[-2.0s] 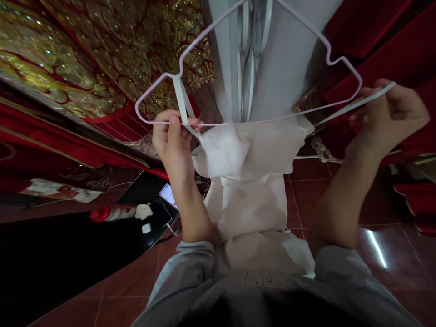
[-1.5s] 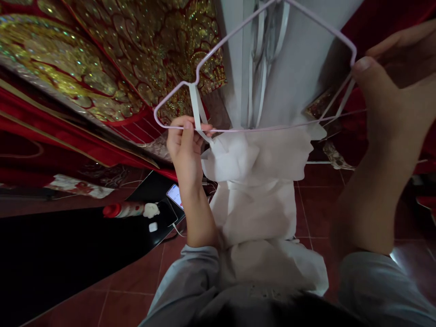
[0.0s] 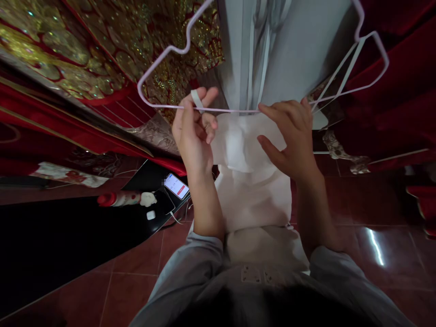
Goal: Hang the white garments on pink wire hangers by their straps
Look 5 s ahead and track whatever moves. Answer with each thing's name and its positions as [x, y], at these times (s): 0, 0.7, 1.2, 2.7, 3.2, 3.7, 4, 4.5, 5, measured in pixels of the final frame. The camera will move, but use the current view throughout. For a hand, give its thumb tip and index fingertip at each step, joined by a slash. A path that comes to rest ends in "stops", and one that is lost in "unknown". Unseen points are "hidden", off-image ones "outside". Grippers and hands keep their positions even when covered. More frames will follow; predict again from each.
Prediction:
pink wire hanger: [266, 55] [263, 54] [269, 51] [277, 50] [276, 53] [275, 57] [271, 62] [266, 61] [257, 59]
white dress with thin straps: [256, 183] [259, 180] [257, 181] [253, 182] [256, 180] [254, 181] [252, 182] [246, 181] [252, 183]
left hand: [177, 100]/[196, 94] [182, 88]/[197, 105] [178, 95]/[201, 107] [180, 94]/[173, 88] [183, 96]/[192, 97] [192, 98]/[199, 100] [194, 110]/[205, 113] [52, 73]/[109, 24] [190, 100]/[211, 109]
right hand: [259, 140]/[256, 110] [337, 90]/[335, 56] [395, 81]/[395, 67] [292, 119]/[293, 106] unknown

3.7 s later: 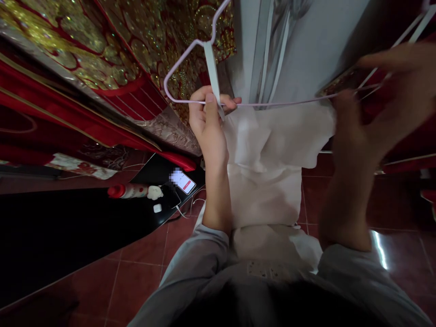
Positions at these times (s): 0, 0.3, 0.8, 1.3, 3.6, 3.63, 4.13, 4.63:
pink wire hanger: [298, 45] [294, 51] [287, 51] [280, 48] [297, 48] [302, 47] [301, 47] [298, 44]
left hand: [205, 91]/[213, 93] [208, 103]/[219, 106] [71, 60]/[130, 6] [206, 91]/[226, 102] [220, 105]/[227, 105] [212, 108]/[217, 106] [187, 67]/[176, 46] unknown
right hand: [338, 88]/[356, 66] [284, 131]/[292, 110] [285, 130]/[289, 109] [283, 134]/[288, 107] [294, 116]/[298, 102] [297, 117]/[301, 102] [298, 125]/[304, 108] [284, 133]/[294, 106]

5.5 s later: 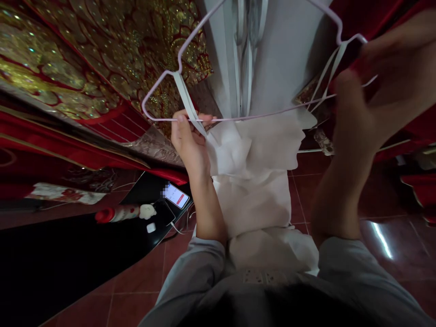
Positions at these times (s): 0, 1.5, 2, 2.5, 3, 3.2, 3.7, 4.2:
pink wire hanger: [260, 68] [245, 68] [254, 68] [265, 66] [271, 68] [269, 69] [270, 68] [262, 65]
left hand: [177, 106]/[195, 116] [183, 116]/[196, 120] [199, 117]/[205, 123] [200, 116]/[210, 124] [146, 137]/[147, 132] [143, 103]/[128, 91] [146, 94]/[162, 101] [155, 108]/[170, 120]

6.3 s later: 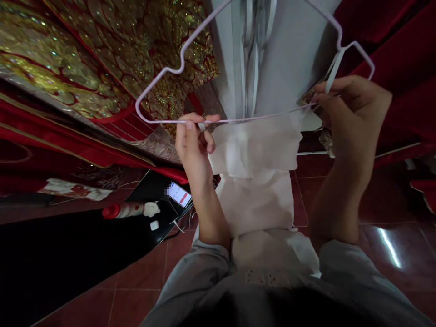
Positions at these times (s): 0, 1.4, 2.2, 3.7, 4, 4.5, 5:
pink wire hanger: [258, 68] [278, 66] [276, 63] [267, 70] [265, 70] [249, 66] [258, 68]
left hand: [191, 115]/[203, 125] [140, 99]/[122, 74] [163, 96]/[170, 98] [211, 136]/[213, 131] [113, 120]/[113, 106] [180, 113]/[191, 117] [189, 116]/[199, 121]
right hand: [320, 98]/[309, 80] [285, 128]/[298, 89] [278, 132]/[289, 98] [275, 133]/[277, 114] [275, 136]/[276, 116] [330, 98]/[331, 81] [397, 77]/[427, 45]

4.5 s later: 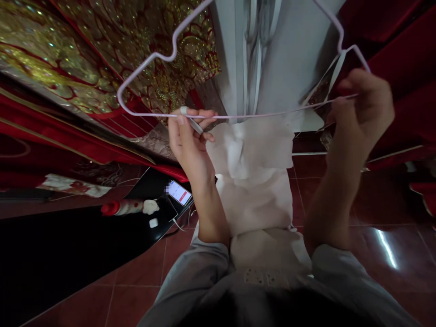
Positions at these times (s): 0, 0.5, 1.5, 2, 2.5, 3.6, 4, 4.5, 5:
pink wire hanger: [252, 64] [261, 66] [279, 69] [272, 66] [278, 65] [260, 72] [265, 72] [266, 75] [269, 79]
left hand: [180, 111]/[193, 115] [190, 114]/[200, 119] [194, 87]/[183, 94] [202, 116]/[203, 120] [203, 115]/[205, 124] [197, 113]/[213, 122] [204, 114]/[219, 123] [206, 114]/[218, 125] [217, 115]/[226, 125]
right hand: [334, 99]/[336, 81] [402, 79]/[434, 47] [279, 139]/[290, 108] [366, 90]/[385, 69] [315, 102]/[327, 70] [297, 135]/[308, 112] [314, 116]/[328, 111] [312, 99]/[311, 75] [326, 113]/[327, 82]

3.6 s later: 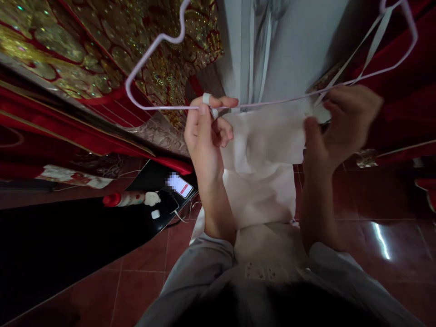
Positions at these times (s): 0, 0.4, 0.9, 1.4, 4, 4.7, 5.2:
pink wire hanger: [274, 45] [280, 46] [281, 50] [285, 54] [297, 48] [288, 47] [286, 42]
left hand: [198, 97]/[216, 108] [207, 99]/[223, 110] [208, 99]/[222, 113] [221, 100]/[231, 112] [206, 112]/[216, 118] [182, 104]/[201, 104] [193, 99]/[209, 114]
right hand: [309, 125]/[325, 99] [329, 104]/[345, 98] [331, 82]/[332, 53] [347, 99]/[350, 61] [268, 131]/[269, 108] [268, 130]/[266, 106] [361, 62]/[361, 40]

